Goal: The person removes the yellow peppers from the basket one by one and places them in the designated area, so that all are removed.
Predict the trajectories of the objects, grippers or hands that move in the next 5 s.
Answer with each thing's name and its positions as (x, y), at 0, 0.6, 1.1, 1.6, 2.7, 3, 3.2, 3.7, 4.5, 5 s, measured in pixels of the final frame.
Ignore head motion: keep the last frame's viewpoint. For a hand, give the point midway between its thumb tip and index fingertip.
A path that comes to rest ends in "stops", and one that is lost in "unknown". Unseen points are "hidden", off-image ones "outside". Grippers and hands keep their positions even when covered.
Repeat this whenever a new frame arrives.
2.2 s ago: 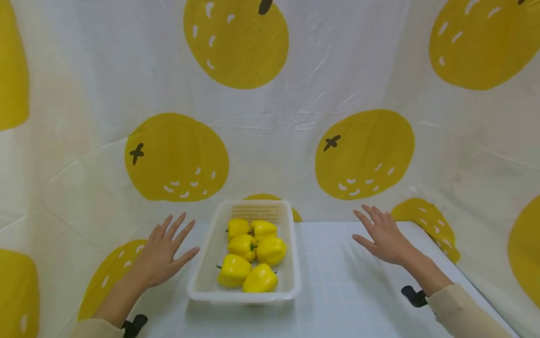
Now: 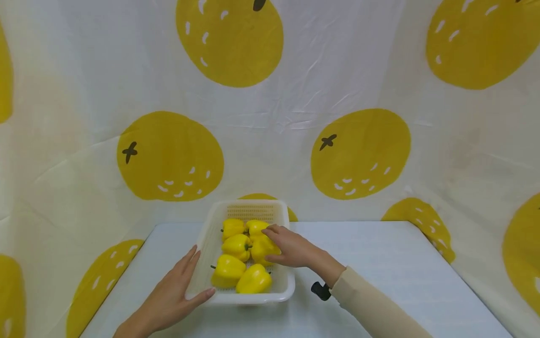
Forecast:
yellow bell pepper: (264, 250) (263, 250) (261, 249) (261, 242) (266, 231) (271, 229) (276, 227) (292, 225) (311, 230) (310, 235)
right hand: (262, 248) (257, 252) (258, 255) (259, 248) (263, 227) (270, 225) (276, 222) (294, 220) (315, 227) (312, 230)

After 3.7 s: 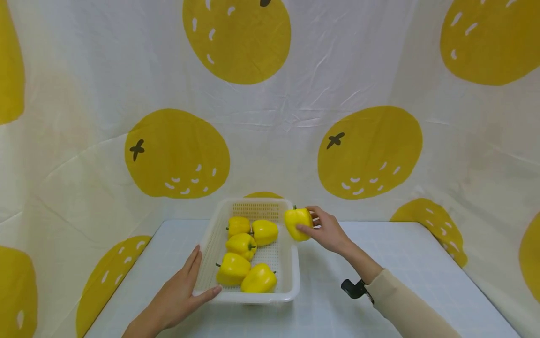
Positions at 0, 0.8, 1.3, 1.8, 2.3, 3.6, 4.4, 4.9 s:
yellow bell pepper: (298, 224) (317, 230) (316, 235) stops
right hand: (300, 220) (321, 227) (318, 230) (320, 231) (326, 231) (307, 244) (265, 266) (255, 276)

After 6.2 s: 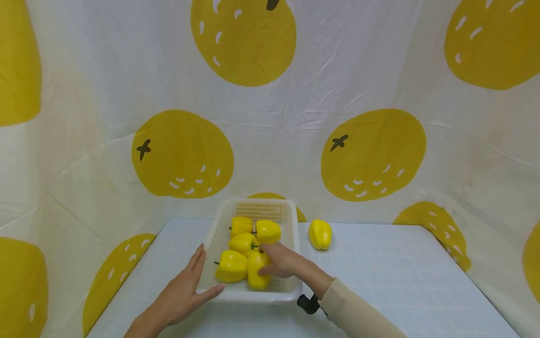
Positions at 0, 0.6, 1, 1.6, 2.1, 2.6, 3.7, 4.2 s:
yellow bell pepper: (259, 270) (265, 251) (279, 240) (297, 232) (314, 230) (328, 229) (348, 228) (346, 232)
right hand: (256, 267) (265, 245) (278, 234) (299, 226) (316, 223) (331, 222) (350, 222) (349, 227)

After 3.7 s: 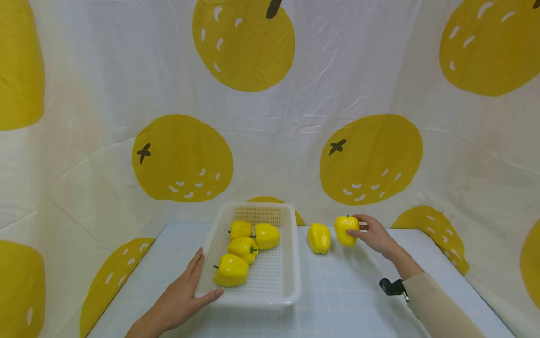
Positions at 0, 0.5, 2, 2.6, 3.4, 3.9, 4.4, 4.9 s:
right hand: (349, 226) (348, 230) (359, 232) (354, 230) (319, 239) (301, 244) (271, 259) (240, 270)

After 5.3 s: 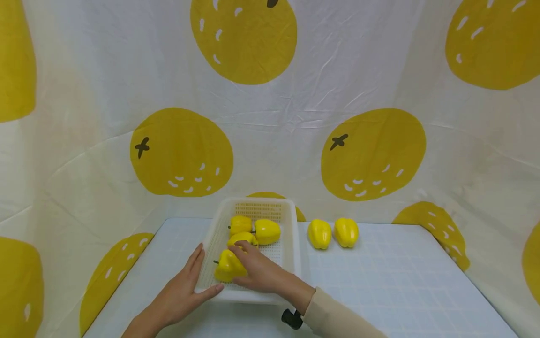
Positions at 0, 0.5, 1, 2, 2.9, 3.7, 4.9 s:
yellow bell pepper: (231, 266) (231, 265) (233, 268) (240, 254) (283, 238) (324, 227) (369, 224)
right hand: (227, 266) (223, 273) (227, 275) (243, 249) (285, 232) (330, 221) (377, 220)

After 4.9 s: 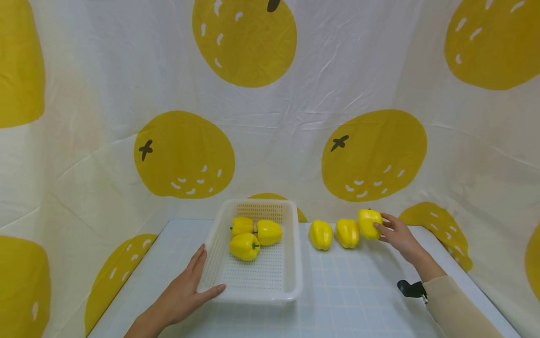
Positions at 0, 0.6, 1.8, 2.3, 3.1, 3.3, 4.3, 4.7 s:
right hand: (378, 221) (381, 230) (392, 229) (375, 225) (332, 224) (322, 226) (275, 231) (267, 231)

